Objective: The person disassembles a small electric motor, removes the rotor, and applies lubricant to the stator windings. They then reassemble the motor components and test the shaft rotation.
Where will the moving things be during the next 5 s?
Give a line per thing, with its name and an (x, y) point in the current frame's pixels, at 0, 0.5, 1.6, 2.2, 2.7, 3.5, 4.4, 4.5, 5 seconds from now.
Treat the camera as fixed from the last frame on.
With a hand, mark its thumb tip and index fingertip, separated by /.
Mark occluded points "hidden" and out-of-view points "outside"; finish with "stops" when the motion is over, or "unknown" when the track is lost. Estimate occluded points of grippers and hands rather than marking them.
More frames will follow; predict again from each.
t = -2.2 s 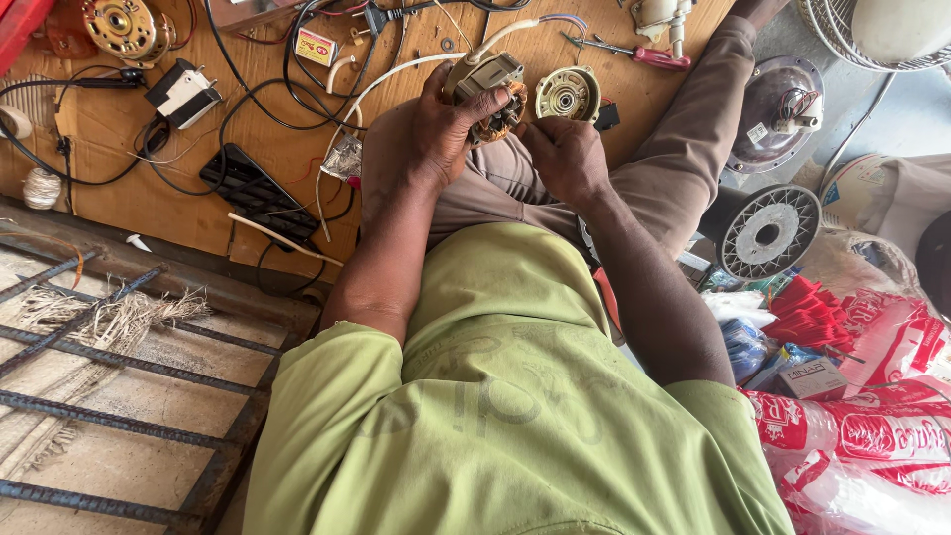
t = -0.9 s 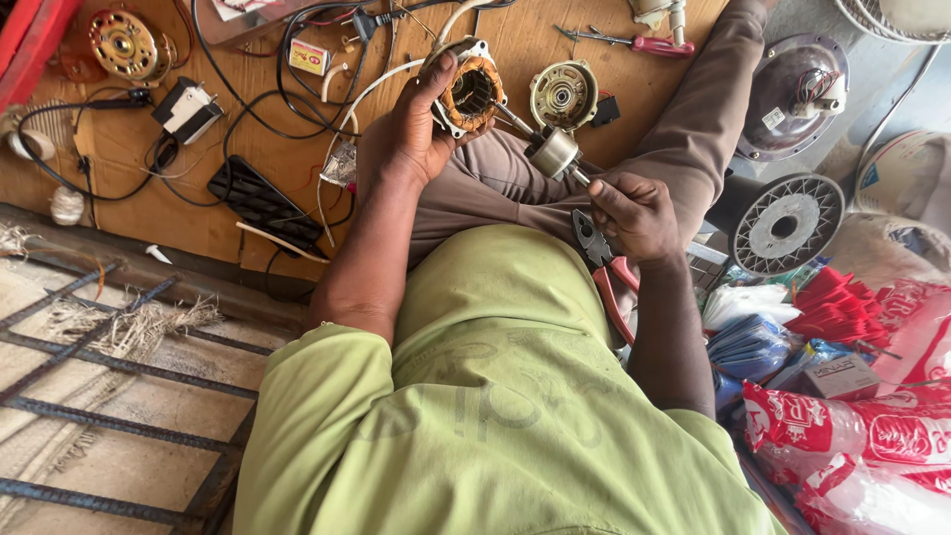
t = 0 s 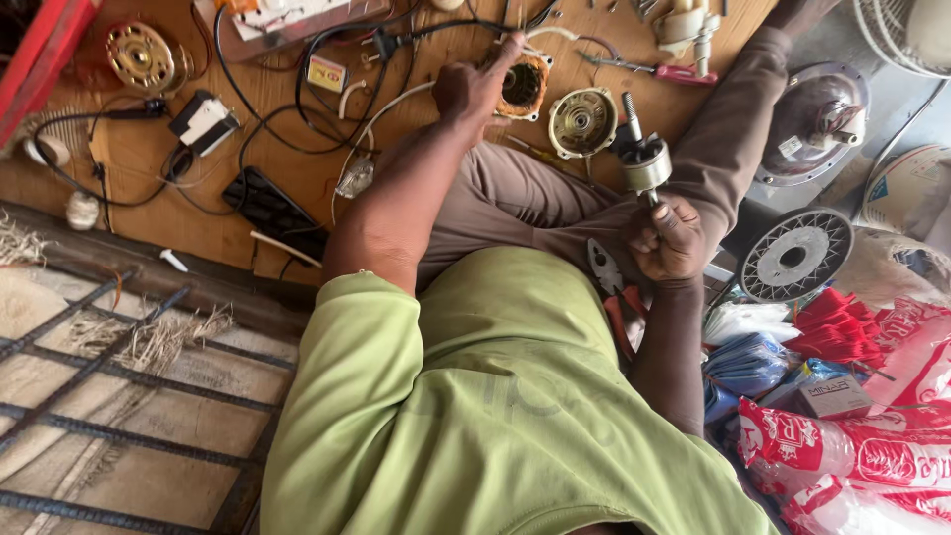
motor stator with copper windings and rear housing: (519, 85) (514, 79) (514, 79) (514, 79) (514, 79) (514, 79) (514, 79) (514, 79) (518, 111)
metal rotor with steel shaft: (643, 162) (637, 159) (612, 163) (576, 198) (580, 210) (570, 211) (621, 176) (621, 171) (629, 187)
left hand: (513, 42)/(487, 88) (348, 103)/(348, 99) (370, 97)/(370, 90) (499, 158)/(507, 141) (524, 186)/(531, 164) (540, 201)/(542, 197) (511, 85)/(459, 46) (524, 92)/(467, 40) (518, 118)/(516, 91)
right hand: (660, 210)/(651, 210) (656, 208)/(645, 204) (635, 207)/(629, 210) (613, 239)/(609, 236) (623, 241)/(622, 245) (610, 241)/(608, 244) (645, 219)/(643, 231) (646, 215)/(644, 225) (647, 226)/(641, 238)

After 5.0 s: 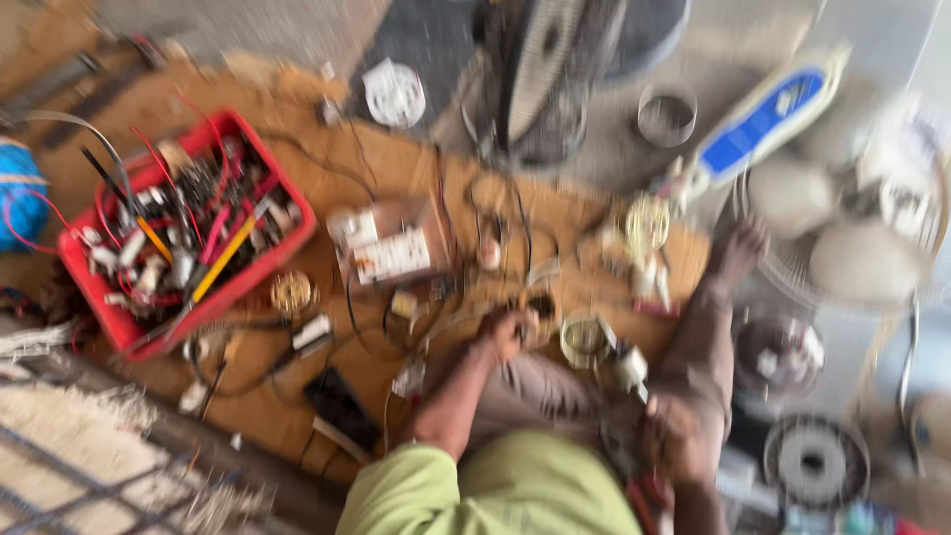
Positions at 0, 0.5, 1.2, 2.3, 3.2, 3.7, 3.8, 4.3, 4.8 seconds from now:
motor stator with copper windings and rear housing: (535, 312) (540, 301) (544, 312) (549, 312) (545, 324) (576, 332) (582, 331) (589, 332) (542, 308)
metal rotor with steel shaft: (627, 366) (601, 358) (573, 343) (560, 319) (553, 324) (586, 324) (590, 325) (599, 324) (546, 312)
left hand: (535, 314)/(533, 300) (539, 315)/(540, 286) (527, 291)/(531, 288) (534, 291)/(536, 291) (538, 305)/(542, 302) (557, 296)/(589, 308) (560, 299)/(590, 308) (567, 297)/(597, 303) (522, 292)/(543, 283)
right hand: (649, 399)/(647, 410) (631, 399)/(629, 408) (594, 371)/(591, 383) (568, 336)/(565, 345) (554, 322)/(557, 352) (597, 338)/(598, 308) (609, 337)/(608, 311) (612, 334)/(624, 320) (639, 308)/(637, 312)

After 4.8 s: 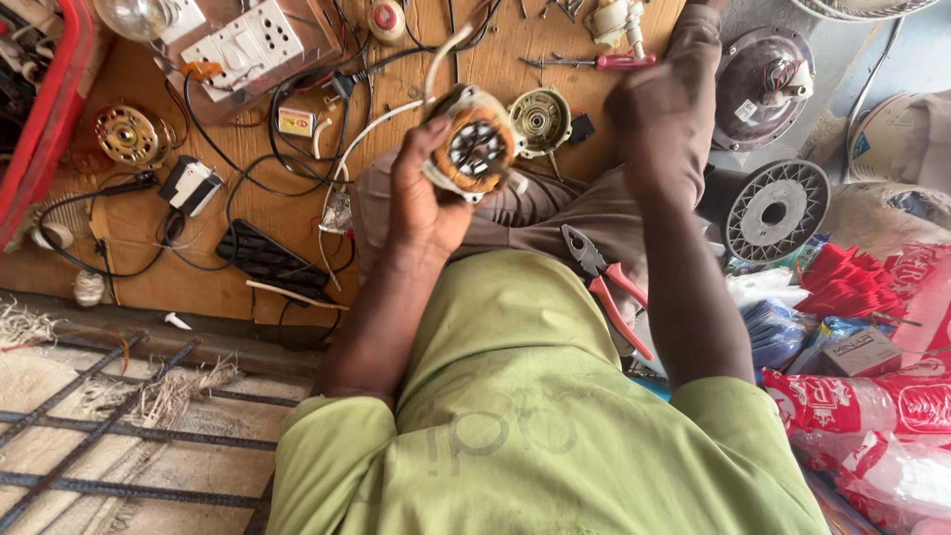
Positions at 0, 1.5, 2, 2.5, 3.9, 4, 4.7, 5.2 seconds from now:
motor stator with copper windings and rear housing: (470, 144) (449, 157) (463, 126) (471, 126) (487, 138) (490, 136) (492, 136) (501, 134)
metal rotor with steel shaft: (477, 149) (466, 162) (497, 137) (501, 133) (516, 144) (517, 143) (523, 145) (605, 188)
brass-colored motor end cap with side rod: (539, 119) (691, 126) (602, 164) (599, 171) (584, 178) (588, 170) (572, 178) (562, 170)
left hand: (436, 128)/(467, 102) (399, 127)/(436, 102) (445, 108)/(431, 97) (448, 106)/(438, 87) (464, 113)/(469, 94) (465, 109)/(468, 92) (476, 121)/(468, 100) (481, 113)/(472, 101)
right hand: (604, 107)/(601, 110) (775, 156)/(703, 94) (660, 194)/(618, 104) (575, 232)/(657, 120) (563, 245)/(630, 119) (568, 240)/(637, 114) (544, 242)/(606, 106) (552, 234)/(621, 108)

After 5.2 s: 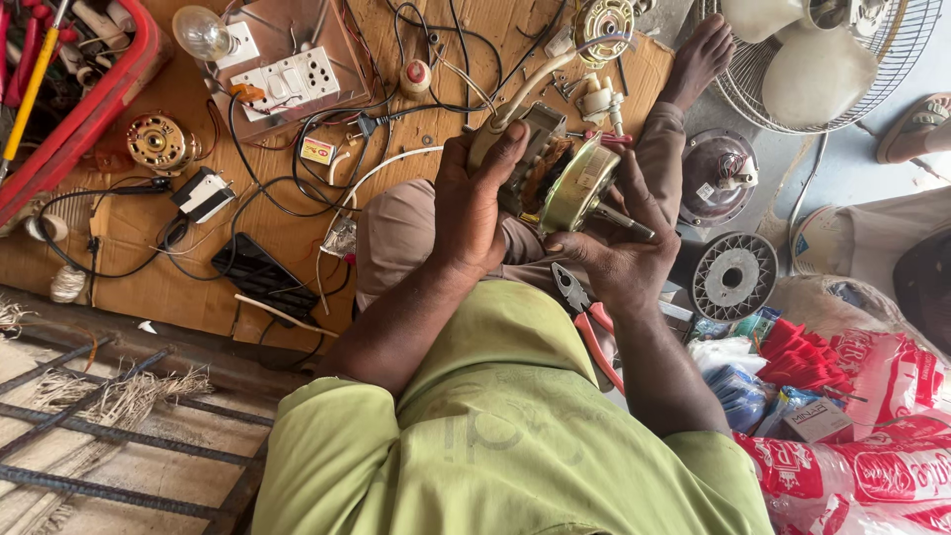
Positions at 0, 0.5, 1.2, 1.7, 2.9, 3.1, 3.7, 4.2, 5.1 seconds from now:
motor stator with copper windings and rear housing: (523, 159) (536, 149) (547, 161) (547, 160) (531, 169) (529, 176) (534, 185) (559, 207) (564, 237)
metal rotor with steel shaft: (609, 214) (605, 214) (624, 222) (621, 220) (553, 139) (558, 160) (562, 170) (579, 178) (588, 212)
brass-colored motor end cap with side rod: (580, 186) (572, 179) (580, 176) (577, 173) (541, 159) (539, 171) (542, 180) (566, 202) (570, 232)
red-handled pliers: (585, 312) (585, 312) (585, 312) (585, 312) (663, 266) (722, 239) (623, 213) (580, 318) (580, 318)
left hand: (511, 136)/(499, 130) (530, 138)/(519, 132) (539, 131)/(539, 141) (542, 126)/(542, 140) (518, 152)/(540, 151) (524, 166)/(542, 162) (527, 178)/(540, 170) (547, 181)/(569, 194) (555, 207)/(577, 224)
right hand: (564, 244)/(627, 149) (546, 246)/(624, 139) (534, 211)/(607, 131) (529, 201)/(605, 129) (640, 329)/(643, 290) (684, 304)/(740, 228) (623, 281)/(633, 211) (673, 249)/(665, 212) (613, 196)/(604, 183)

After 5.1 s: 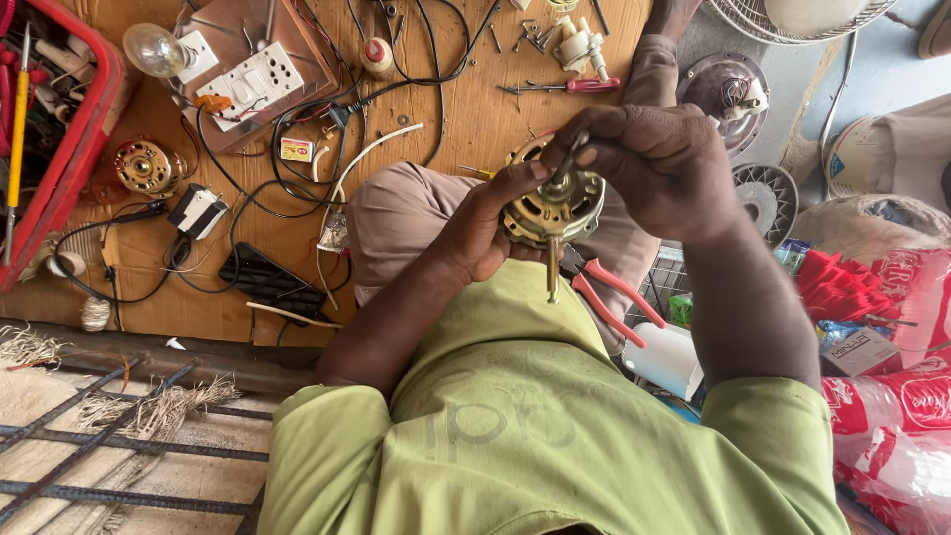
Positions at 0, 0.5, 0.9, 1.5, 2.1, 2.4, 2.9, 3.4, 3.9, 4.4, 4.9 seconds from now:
motor stator with copper windings and rear housing: (547, 199) (550, 169) (497, 149) (380, 182) (372, 190) (378, 194) (380, 195) (438, 213) (516, 98) (465, 159) (437, 166)
metal rotor with steel shaft: (563, 171) (563, 157) (543, 141) (439, 198) (433, 207) (437, 210) (440, 208) (488, 259) (479, 205) (466, 127) (435, 149)
brass-colored motor end cap with side rod: (553, 193) (559, 163) (520, 146) (404, 184) (400, 193) (407, 198) (406, 198) (463, 227) (522, 89) (470, 143) (441, 157)
left hand: (530, 170)/(562, 182) (529, 148)/(560, 145) (519, 147)/(516, 135) (419, 210)/(342, 177) (413, 220)/(349, 187) (419, 220)/(350, 180) (416, 217)/(346, 180) (457, 253)/(419, 187) (544, 241)/(524, 198) (426, 135)/(455, 113) (412, 137)/(430, 111)
right hand: (581, 151)/(569, 138) (578, 133)/(584, 119) (570, 133)/(570, 112) (462, 198)/(472, 205) (453, 196)/(451, 224) (454, 209)/(449, 219) (462, 208)/(459, 210) (470, 197)/(476, 229) (576, 77)/(519, 45) (499, 105)/(449, 101) (626, 237)/(615, 221)

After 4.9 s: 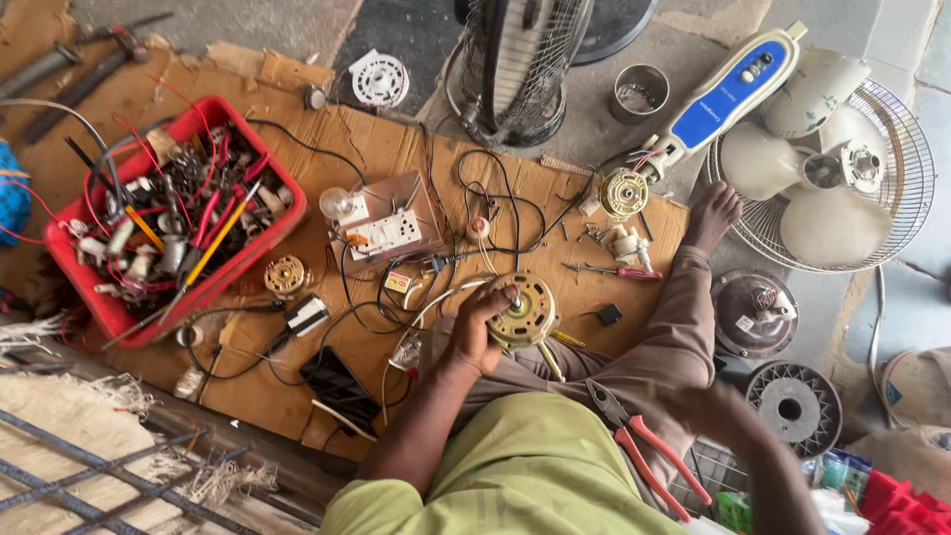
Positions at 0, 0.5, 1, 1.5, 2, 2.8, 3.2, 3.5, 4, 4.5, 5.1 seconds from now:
motor stator with copper windings and rear housing: (517, 315) (508, 295) (534, 314) (532, 317) (505, 298) (540, 363) (533, 323) (515, 313) (515, 312) (522, 317) (515, 310)
metal rotor with steel shaft: (519, 303) (531, 306) (544, 309) (541, 310) (471, 282) (510, 343) (500, 305) (575, 346) (578, 343) (583, 344) (580, 336)
brass-colored motor end cap with side rod: (522, 309) (516, 291) (539, 310) (537, 314) (538, 316) (577, 380) (569, 339) (553, 331) (549, 327) (561, 330) (552, 323)
red-handled pliers: (629, 429) (657, 416) (638, 315) (596, 329) (611, 452) (610, 432) stops
left hand: (506, 291)/(519, 278) (498, 279)/(500, 263) (536, 291)/(534, 278) (528, 297)/(528, 286) (470, 269)/(512, 264) (521, 306)/(546, 327) (505, 281)/(541, 291) (484, 276)/(531, 283) (475, 275)/(540, 282) (478, 275)/(518, 285) (468, 276)/(515, 279)
right hand: (663, 414)/(653, 399) (677, 469)/(668, 456) (643, 382)/(665, 310) (608, 387)/(614, 330) (652, 473)/(643, 453) (585, 398)/(564, 399) (579, 360)/(586, 346) (600, 338)/(590, 372) (605, 347)/(601, 350) (607, 340)/(598, 363) (619, 332)/(591, 341)

